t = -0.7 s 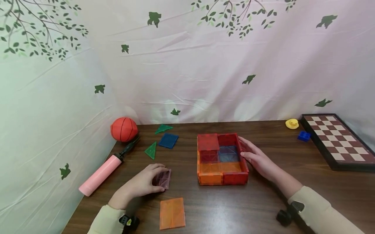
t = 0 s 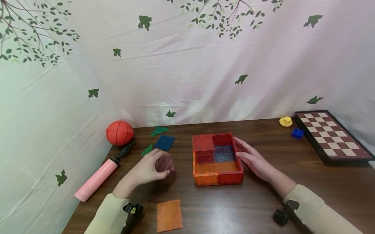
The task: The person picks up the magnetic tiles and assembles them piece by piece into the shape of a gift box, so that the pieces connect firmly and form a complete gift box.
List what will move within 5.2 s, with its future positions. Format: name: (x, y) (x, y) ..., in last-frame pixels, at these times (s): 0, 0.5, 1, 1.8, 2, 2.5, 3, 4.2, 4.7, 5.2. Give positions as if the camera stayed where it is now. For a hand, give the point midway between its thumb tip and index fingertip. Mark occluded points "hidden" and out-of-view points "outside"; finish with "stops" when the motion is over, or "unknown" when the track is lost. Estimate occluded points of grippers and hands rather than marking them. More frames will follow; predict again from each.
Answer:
purple square tile: (165, 164) (210, 136) (231, 139) (228, 142) (228, 142) (225, 141) stops
orange square tile: (169, 216) (169, 216) (169, 216) (169, 216) (169, 216) (169, 216) (169, 216) (191, 170) (207, 162) (211, 161)
left hand: (172, 165) (219, 138) (239, 140) (236, 143) (235, 142) (206, 151) (181, 203) (196, 177) (210, 168) (212, 168)

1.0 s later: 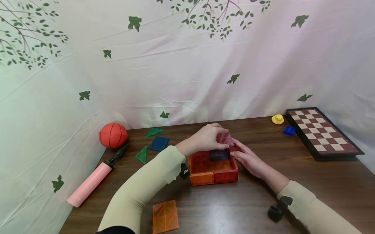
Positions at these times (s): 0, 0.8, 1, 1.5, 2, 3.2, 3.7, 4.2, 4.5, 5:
orange square tile: (165, 216) (165, 216) (165, 216) (165, 216) (165, 216) (185, 171) (200, 162) (202, 161) (202, 161) (196, 157)
left hand: (232, 139) (229, 142) (229, 141) (199, 151) (176, 204) (190, 177) (204, 168) (206, 167) (205, 166) (167, 147)
right hand: (234, 145) (233, 145) (233, 145) (233, 145) (232, 146) (233, 145) (233, 145) (233, 145) (233, 145) (230, 135)

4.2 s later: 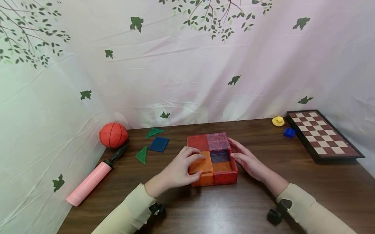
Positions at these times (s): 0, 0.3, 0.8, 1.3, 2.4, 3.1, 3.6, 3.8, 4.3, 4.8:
orange square tile: (202, 162) (201, 162) (195, 160) (195, 160) (195, 160) (195, 160) (195, 160) (195, 160) (195, 160) (188, 157)
blue square tile: (159, 144) (159, 144) (162, 144) (162, 142) (203, 140) (227, 160) (223, 160) (223, 160) (223, 160) (217, 164)
left hand: (206, 168) (205, 166) (167, 147) (163, 141) (208, 143) (231, 165) (220, 156) (203, 155) (195, 163) (191, 159)
right hand: (233, 147) (233, 146) (230, 136) (227, 137) (227, 136) (228, 136) (227, 136) (227, 137) (227, 137) (234, 142)

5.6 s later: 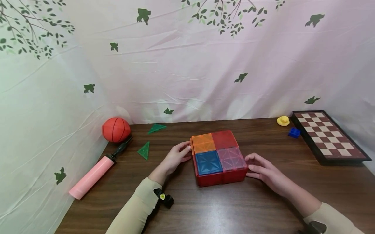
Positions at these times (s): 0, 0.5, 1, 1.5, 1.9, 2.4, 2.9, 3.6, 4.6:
red square tile: (224, 140) (223, 141) (232, 141) stops
green triangle tile: (144, 151) (144, 151) (144, 151) (145, 148) (145, 148) (164, 138) (204, 142) (208, 146) (207, 147)
left hand: (194, 145) (196, 152) (189, 147) (144, 152) (144, 151) (162, 139) (200, 142) (207, 146) (168, 131)
right hand: (251, 163) (244, 145) stops

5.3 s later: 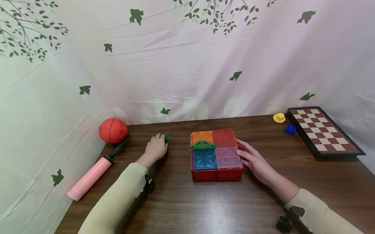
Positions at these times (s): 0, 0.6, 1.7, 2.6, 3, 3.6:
green triangle tile: (168, 138) (165, 137) (224, 136) (228, 143) (229, 143) (225, 143)
left hand: (167, 140) (165, 137) (225, 134) (229, 143) (229, 143) (193, 146)

